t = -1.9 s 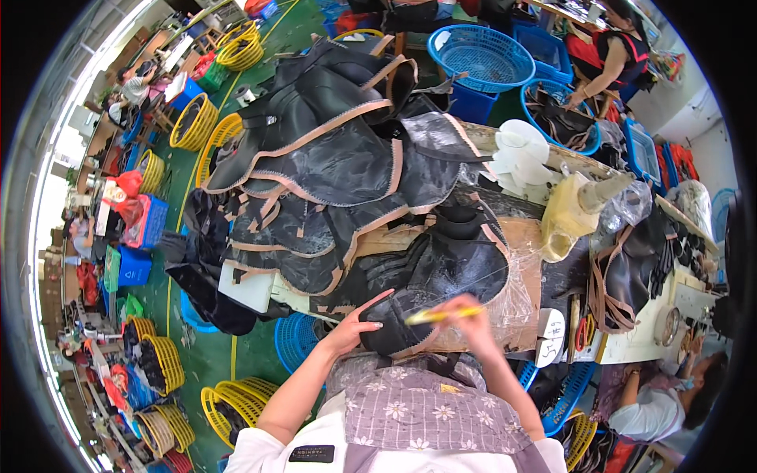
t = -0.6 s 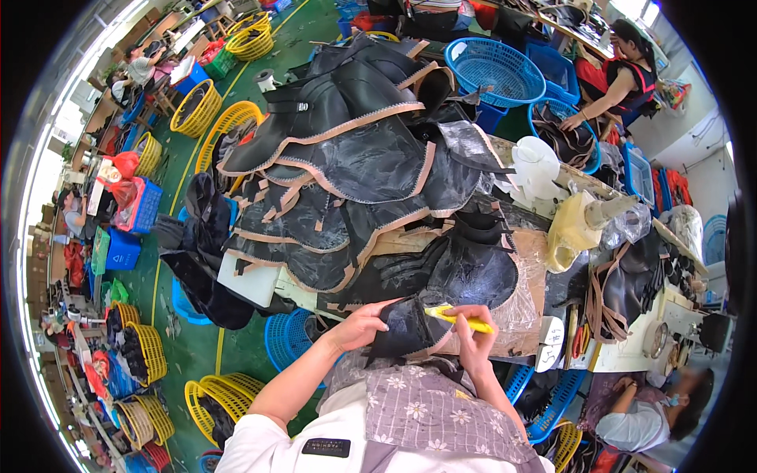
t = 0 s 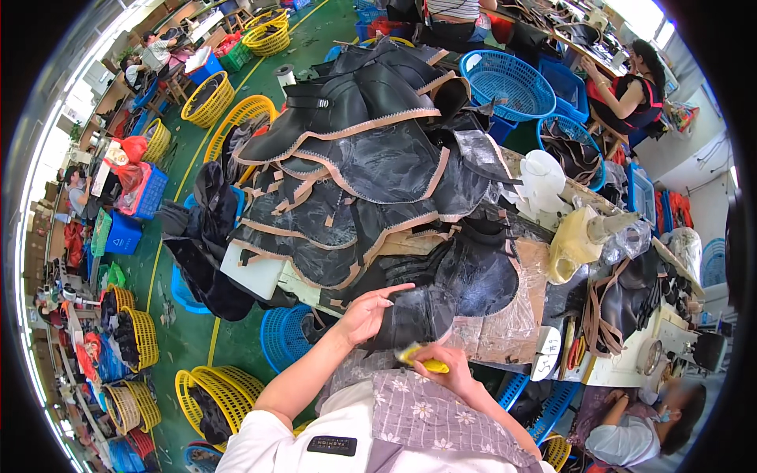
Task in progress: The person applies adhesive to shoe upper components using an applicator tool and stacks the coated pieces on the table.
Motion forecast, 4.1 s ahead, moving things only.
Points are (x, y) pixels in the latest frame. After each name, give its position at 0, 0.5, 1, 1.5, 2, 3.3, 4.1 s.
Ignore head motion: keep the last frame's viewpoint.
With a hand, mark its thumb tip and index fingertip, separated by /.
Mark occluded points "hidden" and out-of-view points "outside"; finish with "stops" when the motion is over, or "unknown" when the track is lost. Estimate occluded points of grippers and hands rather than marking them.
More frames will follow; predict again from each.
yellow glue brush: (426, 362) (539, 324) (546, 319) (568, 276) (524, 260) (491, 289) (477, 282)
black shoe upper with tan trim: (450, 293) (355, 243) (367, 7) (369, 100) stops
left hand: (390, 306)/(411, 288) (296, 210)/(314, 154) (203, 16)/outside (294, 124)/(302, 103) (458, 247)/(466, 235) (450, 259)/(447, 251) (451, 260)/(454, 247)
right hand: (417, 364)/(421, 359) (557, 321)/(545, 326) (559, 317)/(553, 321) (567, 268)/(568, 274) (520, 258)/(515, 262) (491, 287)/(491, 285) (471, 286)/(479, 282)

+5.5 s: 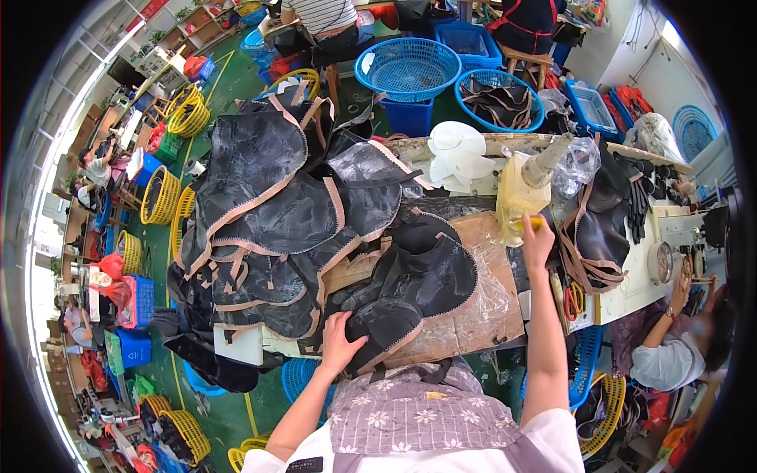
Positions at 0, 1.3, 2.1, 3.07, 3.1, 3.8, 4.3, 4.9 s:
yellow glue brush: (529, 223) (521, 253) (533, 222) (408, 325) (414, 332) (386, 351) (372, 358) (395, 336)
left hand: (364, 339)/(349, 312) (353, 331)/(343, 313) (349, 326)/(351, 312) (354, 325)/(362, 309) (354, 324)/(361, 309) (349, 336)/(357, 324) (349, 336)/(355, 323) (352, 325)/(360, 309)
right hand: (520, 221)/(522, 224) (511, 252)/(511, 254) (522, 218)/(524, 226) (408, 329)/(408, 325) (419, 327)/(419, 324) (386, 349)/(388, 345) (372, 361)/(372, 354) (398, 335)/(398, 334)

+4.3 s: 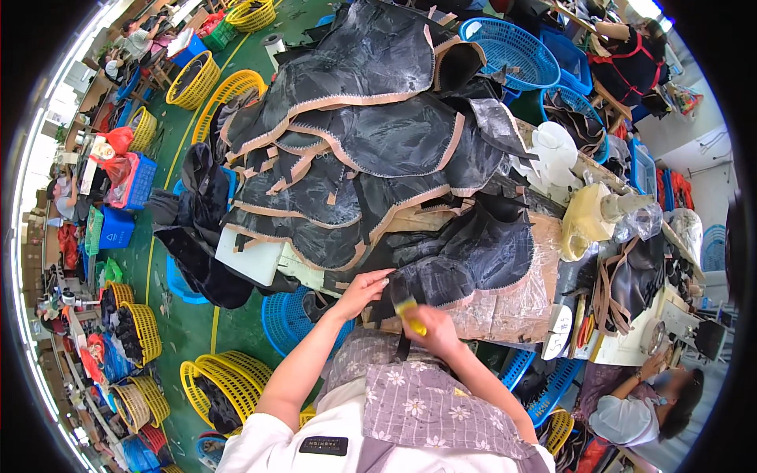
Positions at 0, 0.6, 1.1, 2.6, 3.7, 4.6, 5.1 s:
yellow glue brush: (412, 317) (456, 302) (564, 320) (519, 212) (533, 247) (509, 247) (497, 252)
black shoe upper with tan trim: (461, 266) (466, 257) (217, 47) (320, 98) stops
left hand: (386, 284)/(394, 272) (413, 275)/(426, 261) unknown
right hand: (409, 319)/(414, 312) (460, 302)/(460, 301) (580, 321)/(570, 324) (531, 210)/(526, 212) (545, 238)/(538, 245) (503, 245)/(507, 244) (483, 257)/(493, 251)

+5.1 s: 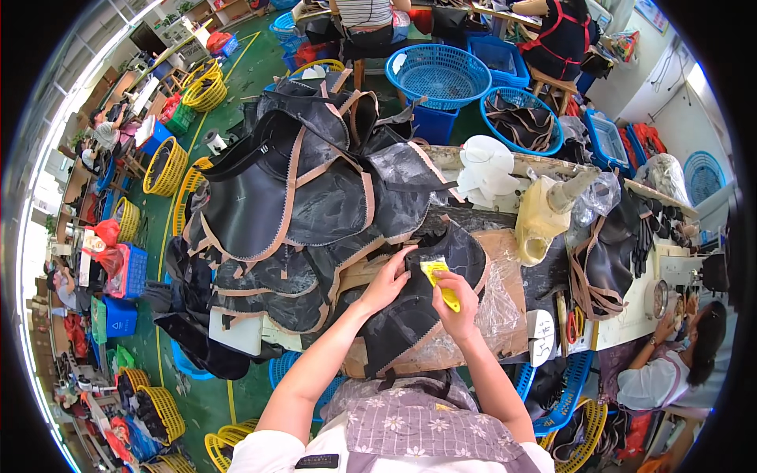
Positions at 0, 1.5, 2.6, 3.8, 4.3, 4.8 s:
yellow glue brush: (441, 284) (451, 279) (519, 279) (439, 307) (408, 316) (392, 326)
left hand: (408, 276)/(416, 247) (378, 329)/(368, 304) (370, 334)/(361, 309) (356, 323)/(359, 311) (362, 326)/(368, 312) (364, 328)/(370, 315)
right hand: (430, 292)/(436, 285) (452, 276)/(451, 278) (506, 282)/(506, 283) (434, 307)/(431, 307) (401, 318)/(405, 313) (388, 330)/(392, 323)

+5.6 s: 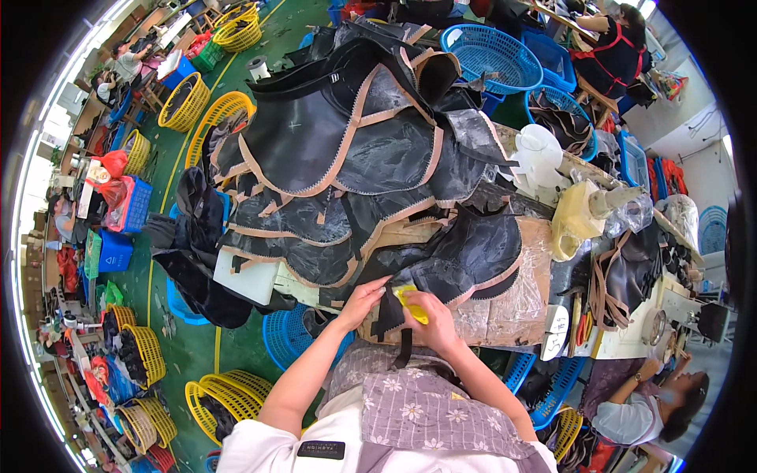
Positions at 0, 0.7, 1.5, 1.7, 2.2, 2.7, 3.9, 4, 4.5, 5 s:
yellow glue brush: (412, 305) (510, 272) (434, 301) (427, 310) (513, 313) (515, 314) (566, 238) (566, 242) (540, 266) (499, 266)
black shoe upper with tan trim: (452, 267) (445, 268) (450, 270) (449, 268) (466, 222) (275, 55) (369, 28) stops
left hand: (383, 293)/(391, 281) (383, 299)/(390, 279) (385, 301)/(392, 281) (384, 300)/(391, 280) (421, 197)/(435, 166) outside (420, 257)/(426, 228) (429, 256)/(433, 229) (444, 266)/(450, 238) (455, 237)/(466, 215)
right hand: (411, 311)/(416, 302) (521, 271)/(517, 274) (431, 307)/(434, 302) (417, 314)/(421, 306) (525, 305)/(520, 313) (533, 311)/(525, 319) (564, 233)/(565, 239) (565, 237)/(566, 240) (552, 263)/(545, 269) (499, 256)/(500, 257)

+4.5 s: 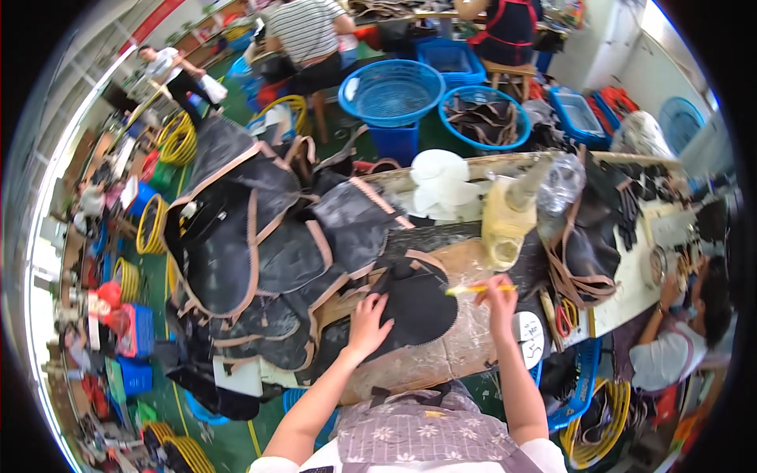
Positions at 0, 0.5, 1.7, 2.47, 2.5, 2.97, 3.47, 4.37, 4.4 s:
yellow glue brush: (478, 289) (440, 304) (490, 279) (419, 342) (414, 347) (394, 317) (426, 316) (408, 326) (409, 319)
left hand: (390, 322)/(386, 296) (388, 295)/(391, 271) (372, 305)/(374, 288) (375, 306)/(376, 288) (375, 306)/(375, 288) (376, 312)/(377, 293) (378, 307)/(381, 289) (364, 346)/(361, 319) (363, 346)/(360, 319)
right hand: (489, 281)/(486, 289) (437, 295)/(439, 295) (490, 271)/(488, 277) (421, 337)/(422, 338) (418, 336)/(419, 336) (392, 322)/(393, 316) (421, 316)/(424, 311) (404, 321)/(406, 325) (404, 318)/(407, 320)

